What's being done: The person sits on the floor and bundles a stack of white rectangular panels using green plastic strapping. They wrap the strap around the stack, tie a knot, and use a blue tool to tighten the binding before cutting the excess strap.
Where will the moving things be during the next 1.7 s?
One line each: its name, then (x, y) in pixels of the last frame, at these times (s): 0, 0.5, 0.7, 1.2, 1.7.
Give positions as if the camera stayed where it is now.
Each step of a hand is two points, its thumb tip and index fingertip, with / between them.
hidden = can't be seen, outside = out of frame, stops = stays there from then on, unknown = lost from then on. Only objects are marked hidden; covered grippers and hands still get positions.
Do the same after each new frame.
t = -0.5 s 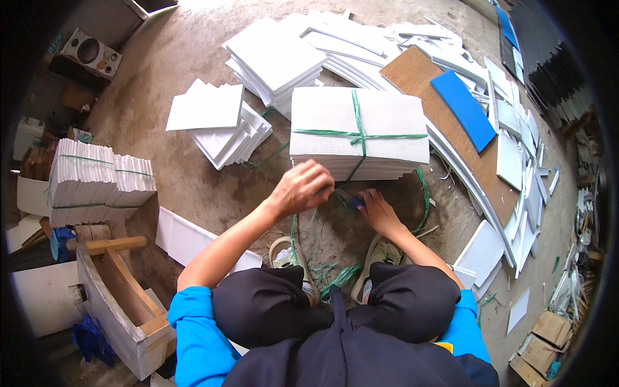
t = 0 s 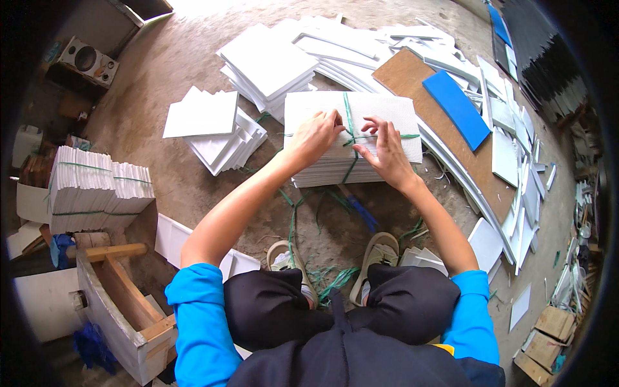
left hand: (344, 129)/(336, 124) (335, 133)/(329, 125) (333, 140)/(324, 134) (330, 154)/(329, 139) (332, 162)/(330, 141)
right hand: (358, 146)/(368, 118) (355, 134)/(359, 111) (354, 136)/(358, 114) (349, 145)/(345, 133) (349, 143)/(354, 139)

